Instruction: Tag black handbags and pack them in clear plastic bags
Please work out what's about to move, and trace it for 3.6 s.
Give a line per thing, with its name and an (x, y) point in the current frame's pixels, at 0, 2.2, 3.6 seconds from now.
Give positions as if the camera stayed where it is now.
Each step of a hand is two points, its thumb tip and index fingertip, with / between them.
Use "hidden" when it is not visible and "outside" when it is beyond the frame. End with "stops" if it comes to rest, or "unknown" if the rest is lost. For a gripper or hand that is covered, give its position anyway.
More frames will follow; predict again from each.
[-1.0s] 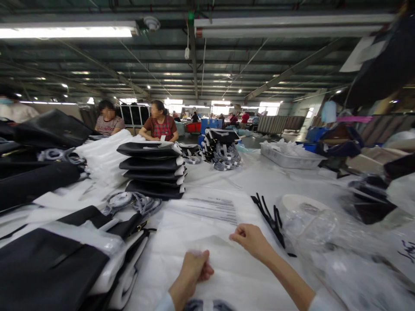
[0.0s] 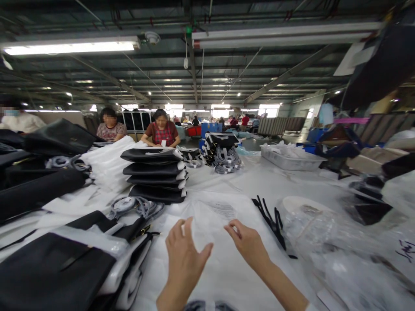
clear plastic bag: (211, 233) (216, 258) (214, 289)
left hand: (205, 241)/(191, 221) (158, 221)/(160, 229) outside
right hand: (226, 226)/(229, 231) (285, 275)/(286, 272) outside

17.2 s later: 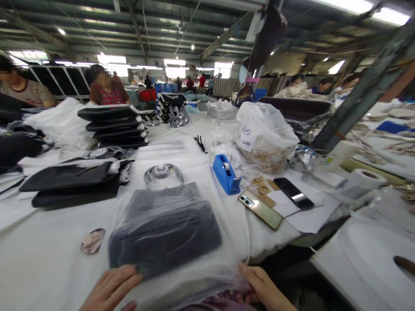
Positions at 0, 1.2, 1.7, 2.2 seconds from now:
clear plastic bag: (172, 238) (180, 223) (176, 230) (176, 219)

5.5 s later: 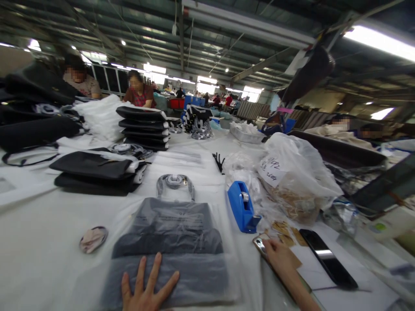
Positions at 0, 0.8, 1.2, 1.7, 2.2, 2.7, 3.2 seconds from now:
clear plastic bag: hidden (172, 244) (171, 243) (176, 245) (175, 245) (175, 246) (186, 240)
black handbag with wrapped straps: hidden (171, 244) (171, 243) (175, 245) (175, 245) (175, 246) (186, 240)
piece of clear tape: (262, 236) (193, 246) (193, 238) hidden hidden hidden hidden
piece of clear tape: hidden hidden hidden hidden (252, 207) (258, 230) (131, 258)
right hand: (262, 234)/(261, 244) (205, 251)/(202, 245) (202, 246)/(201, 232) (243, 216)/(241, 210) (254, 202)/(255, 210) (259, 230)/(260, 236) (136, 257)/(142, 258)

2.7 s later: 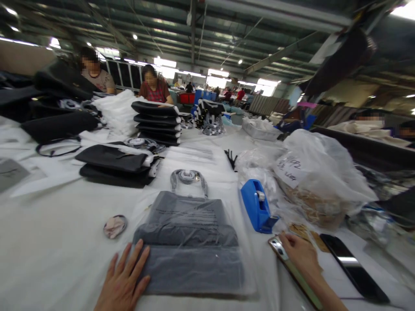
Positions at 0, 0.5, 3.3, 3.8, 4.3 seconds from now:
clear plastic bag: (189, 240) (202, 235) hidden hidden hidden
black handbag with wrapped straps: (189, 240) (202, 235) hidden hidden hidden
black handbag with wrapped straps: (115, 159) (115, 159) (115, 159) (115, 159) (129, 151)
piece of clear tape: (278, 232) (153, 248) hidden hidden hidden
right hand: (280, 233)/(280, 239) (158, 248)/(163, 250) outside (144, 174)/(148, 178) (147, 147)/(149, 150)

